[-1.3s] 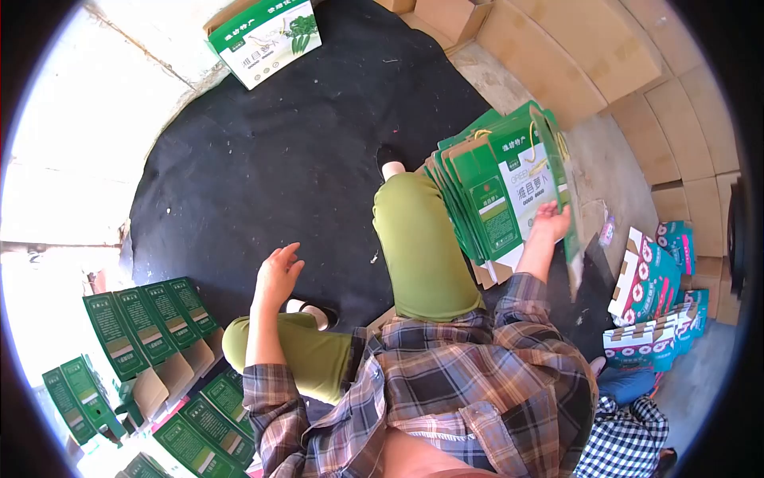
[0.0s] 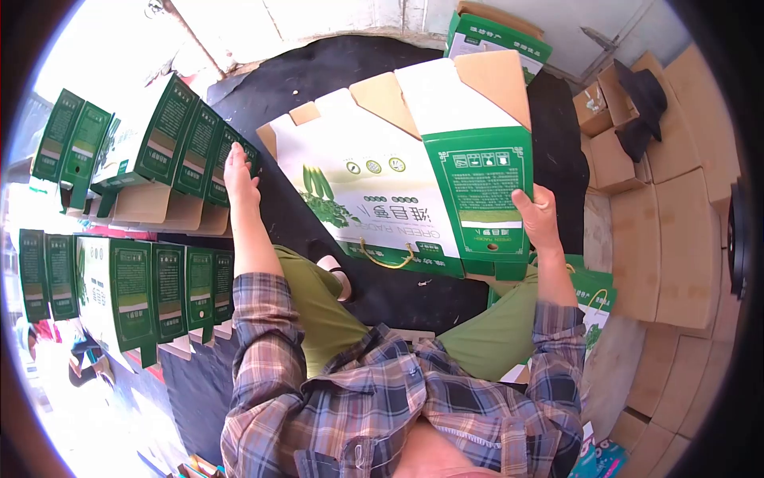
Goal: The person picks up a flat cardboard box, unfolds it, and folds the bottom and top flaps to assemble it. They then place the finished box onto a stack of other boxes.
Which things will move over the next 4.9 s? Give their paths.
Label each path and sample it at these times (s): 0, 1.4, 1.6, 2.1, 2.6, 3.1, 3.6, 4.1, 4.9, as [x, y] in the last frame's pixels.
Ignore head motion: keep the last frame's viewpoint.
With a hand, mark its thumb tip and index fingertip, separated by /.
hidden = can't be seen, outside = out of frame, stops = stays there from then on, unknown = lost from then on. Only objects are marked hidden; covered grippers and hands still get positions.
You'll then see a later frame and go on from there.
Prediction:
green and white cardboard gift box: [400, 173] [406, 188] [406, 186] [400, 187] [406, 192] [402, 197] [393, 196] [397, 194] [399, 198]
left hand: [232, 140]/[238, 146] [327, 184]/[323, 165] [321, 177]/[321, 171] [292, 164]/[278, 148] [342, 156]/[340, 126] [359, 215]/[350, 175] [294, 165]/[274, 136] [343, 187]/[337, 158] [361, 218]/[362, 195]
right hand: [513, 188]/[503, 185] [473, 170]/[519, 153] [491, 175]/[515, 151] [499, 196]/[501, 166] [501, 206]/[502, 174] [482, 203]/[478, 176] [461, 206]/[462, 190] [461, 196]/[465, 175] [455, 225]/[451, 203]

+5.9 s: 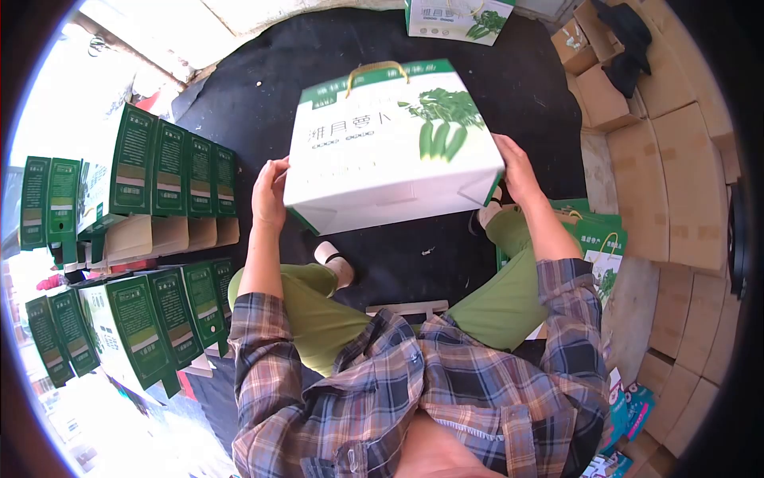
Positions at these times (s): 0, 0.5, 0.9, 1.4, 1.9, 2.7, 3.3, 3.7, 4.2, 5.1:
green and white cardboard gift box: [392, 146] [388, 166] [388, 182] [391, 191] [390, 193] [390, 191] [402, 183] [382, 159] [124, 233] [86, 384]
left hand: [268, 159]/[285, 153] [305, 183]/[316, 189] [313, 180]/[309, 168] [335, 211]/[324, 181] [330, 198]/[332, 179] [349, 225]/[355, 185] [361, 220]/[361, 183] [352, 201]/[328, 167] [72, 311]/[75, 290] [96, 397]/[96, 384]
right hand: [496, 134]/[485, 132] [472, 174]/[468, 173] [473, 174]/[469, 169] [465, 171]/[461, 166] [456, 209]/[450, 179] [454, 214]/[442, 178] [459, 198]/[453, 166] [510, 174]/[509, 153] [503, 169]/[500, 152] [499, 163]/[497, 149]

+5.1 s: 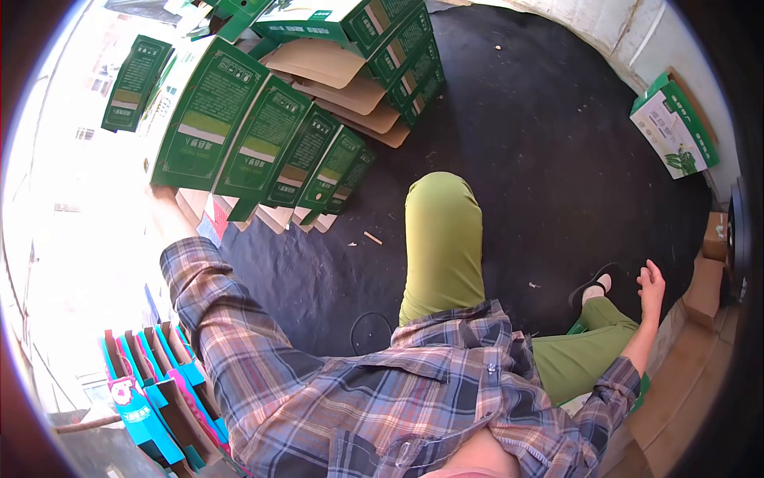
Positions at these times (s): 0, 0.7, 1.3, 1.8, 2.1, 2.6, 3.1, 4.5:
green and white cardboard gift box: [197, 114] [257, 91] stops
green and white cardboard gift box: [640, 392] [640, 392] [640, 392] [640, 392] [640, 392] [621, 406] [645, 430] [622, 189]
left hand: [146, 162]/[157, 152] [152, 151]/[153, 149] [343, 54]/[344, 37] [556, 204]/[564, 200] [551, 203]/[559, 200] [547, 204]/[554, 200] [556, 206]/[565, 200] [496, 73]/[507, 70]
right hand: [644, 267]/[647, 258] [643, 333]/[648, 328] [565, 372]/[565, 370] [557, 384]/[560, 375] [560, 383]/[561, 374] [564, 395]/[564, 383] [626, 434]/[626, 428] [689, 242]/[690, 236]

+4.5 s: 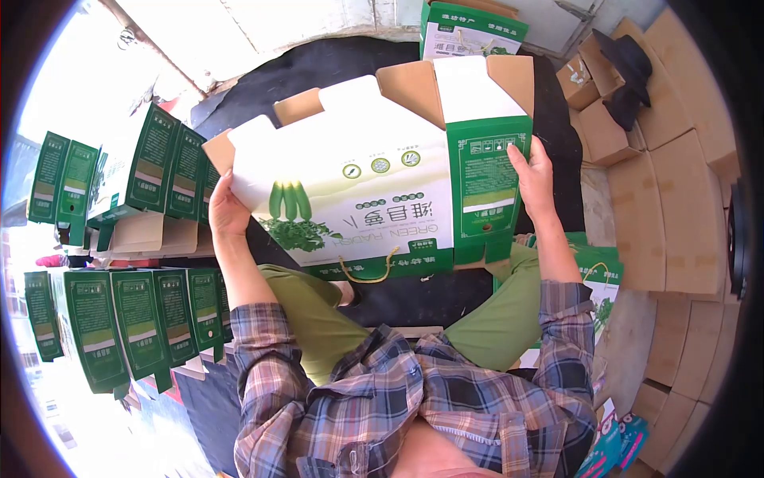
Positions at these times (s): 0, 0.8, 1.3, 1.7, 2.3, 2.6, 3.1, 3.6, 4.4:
green and white cardboard gift box: [382, 173] [409, 186] [401, 181] [395, 182] [406, 193] [401, 193] [388, 193] [391, 190] [396, 188]
left hand: [227, 171]/[237, 158] [318, 196]/[316, 183] [298, 181]/[296, 175] [282, 180]/[268, 166] [337, 183]/[330, 171] [348, 218]/[336, 186] [301, 172]/[285, 152] [340, 196]/[328, 168] [364, 217]/[361, 194]
right hand: [510, 142]/[510, 134] [481, 162]/[529, 137] [496, 170]/[511, 133] [496, 188]/[493, 156] [506, 199]/[501, 165] [495, 194]/[495, 161] [465, 194]/[463, 179] [466, 183]/[463, 170] [455, 214]/[449, 191]

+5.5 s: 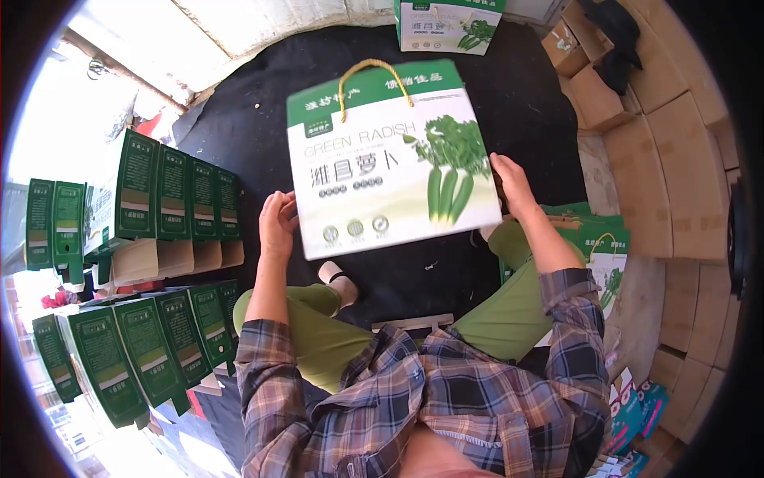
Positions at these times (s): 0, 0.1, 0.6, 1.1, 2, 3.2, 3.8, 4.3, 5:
green and white cardboard gift box: [392, 161] [388, 164] [397, 207] [399, 205] [396, 208] [402, 198] [330, 151] [82, 184] [90, 188]
left hand: [277, 190]/[291, 185] [279, 190]/[294, 187] [318, 213]/[321, 210] [336, 217]/[327, 204] [348, 229]/[348, 208] [359, 247]/[355, 209] [276, 197]/[280, 188] [49, 220]/[55, 210] [59, 226]/[66, 211]
right hand: [492, 152]/[480, 157] [491, 152]/[481, 161] [474, 196]/[469, 193] [471, 188]/[465, 184] [459, 232]/[447, 191] [464, 220]/[452, 179] [503, 187]/[501, 165] [492, 189]/[491, 169] [481, 189]/[480, 170]

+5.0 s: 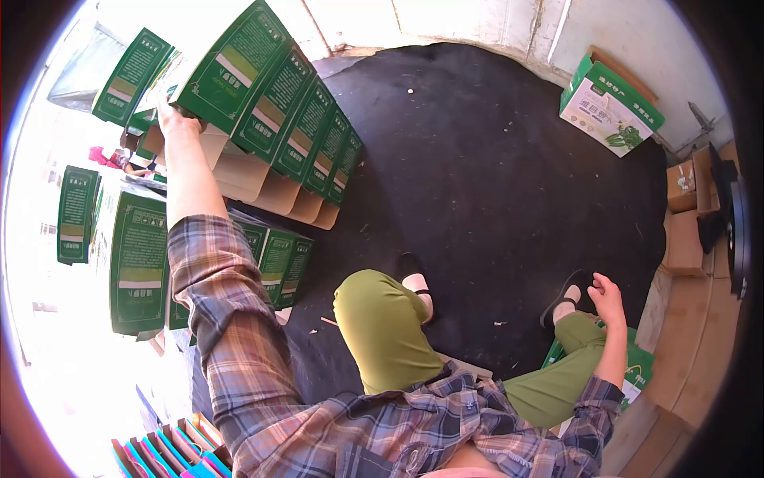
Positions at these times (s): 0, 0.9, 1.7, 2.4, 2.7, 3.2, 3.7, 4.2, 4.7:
green and white cardboard gift box: [630, 373] [630, 373] [598, 394] [636, 401] [674, 363] [613, 253] [544, 249] [549, 247] [546, 254]
left hand: [163, 89]/[180, 79] [494, 280]/[511, 261] [494, 286]/[503, 266] [496, 284]/[504, 262] [498, 272]/[505, 249] [459, 179]/[452, 168] [390, 154]/[398, 154] [442, 186]/[439, 170] [458, 216]/[453, 197]
right hand: [592, 288]/[596, 271] [643, 303]/[646, 290] [564, 390]/[566, 383] [624, 414]/[622, 406] [659, 376]/[657, 369] [650, 287]/[645, 276] [630, 278]/[625, 269] [616, 254]/[621, 245] [600, 251]/[629, 249]

